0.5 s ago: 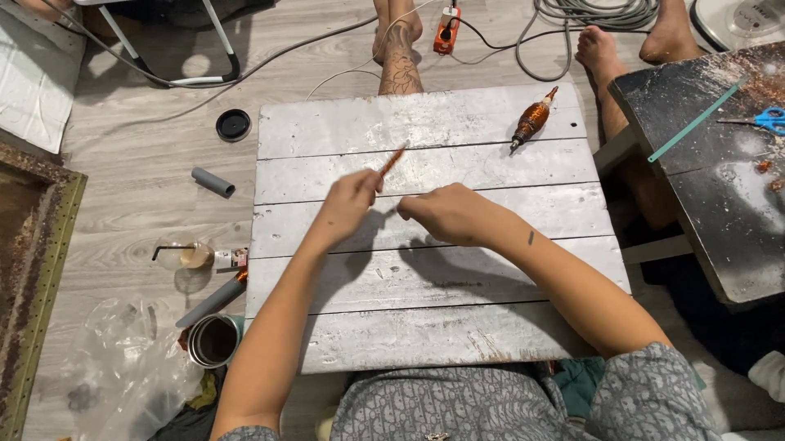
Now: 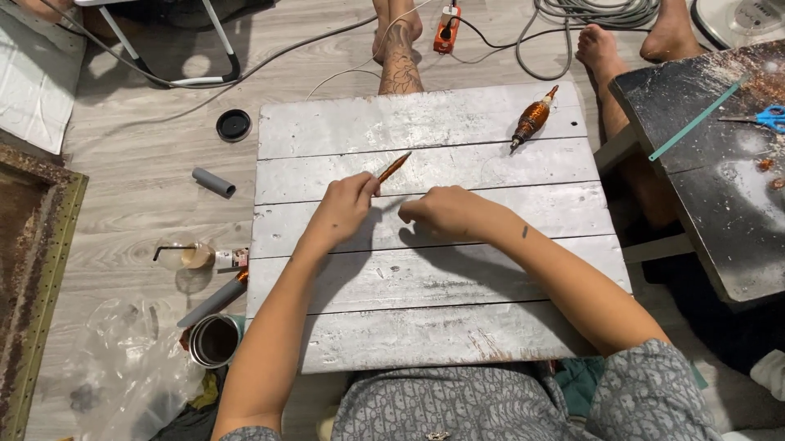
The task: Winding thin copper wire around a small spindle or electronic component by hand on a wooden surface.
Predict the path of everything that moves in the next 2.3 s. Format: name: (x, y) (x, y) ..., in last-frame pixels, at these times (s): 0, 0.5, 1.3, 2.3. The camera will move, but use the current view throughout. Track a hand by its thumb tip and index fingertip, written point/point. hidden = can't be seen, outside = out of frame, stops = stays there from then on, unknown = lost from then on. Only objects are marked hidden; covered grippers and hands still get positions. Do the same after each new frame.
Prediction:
slim copper-wound spindle: (391, 169) (381, 159) (410, 222) (403, 221)
left hand: (375, 187)/(379, 203) (362, 179)/(371, 199) (393, 218)/(395, 240) (389, 223)/(390, 225)
right hand: (426, 213)/(409, 218) (411, 203)/(398, 209) (421, 200)/(405, 198) (413, 214)/(411, 215)

